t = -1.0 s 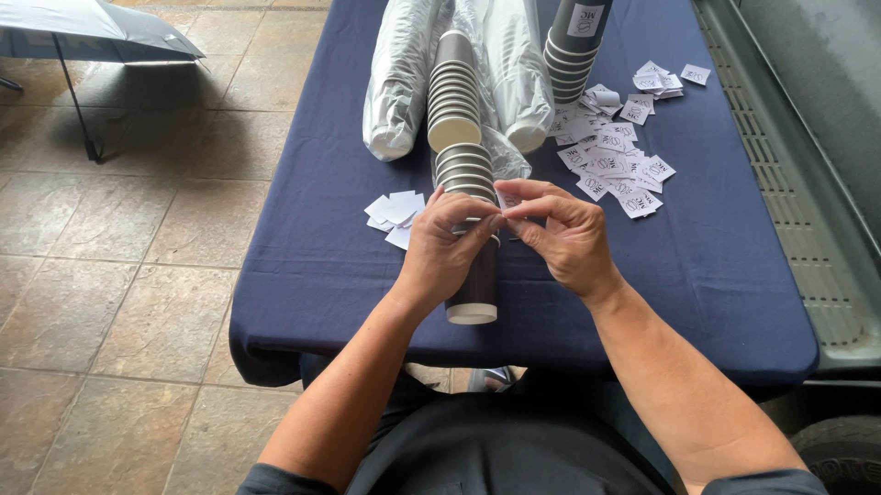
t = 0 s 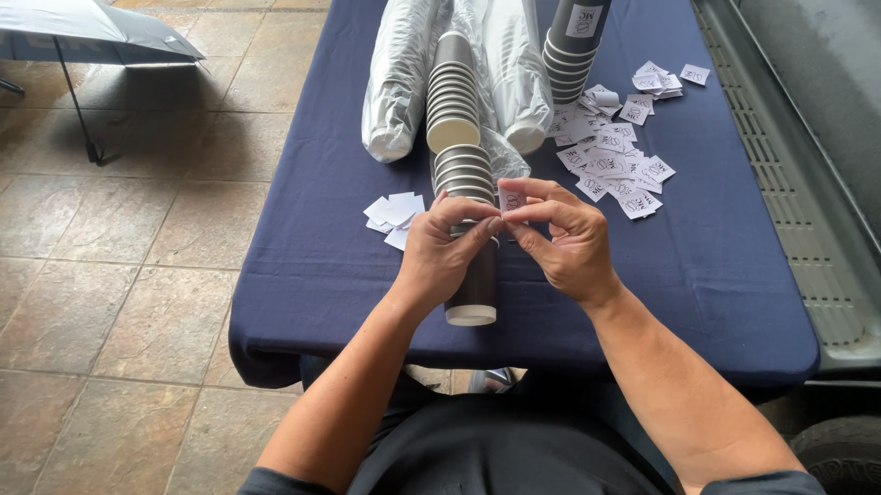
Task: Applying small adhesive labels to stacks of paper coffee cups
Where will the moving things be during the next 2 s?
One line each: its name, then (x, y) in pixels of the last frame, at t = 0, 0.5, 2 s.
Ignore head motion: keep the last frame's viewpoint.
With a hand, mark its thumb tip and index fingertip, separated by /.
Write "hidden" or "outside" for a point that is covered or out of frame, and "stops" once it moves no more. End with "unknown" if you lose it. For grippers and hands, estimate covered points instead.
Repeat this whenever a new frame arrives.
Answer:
small white printed adhesive label: (511, 201) (512, 201) (544, 177)
left hand: (503, 219)/(502, 213) (503, 219)/(503, 212) (385, 212)/(386, 207)
right hand: (500, 225)/(503, 216) (498, 225)/(501, 216) (567, 179)/(566, 179)

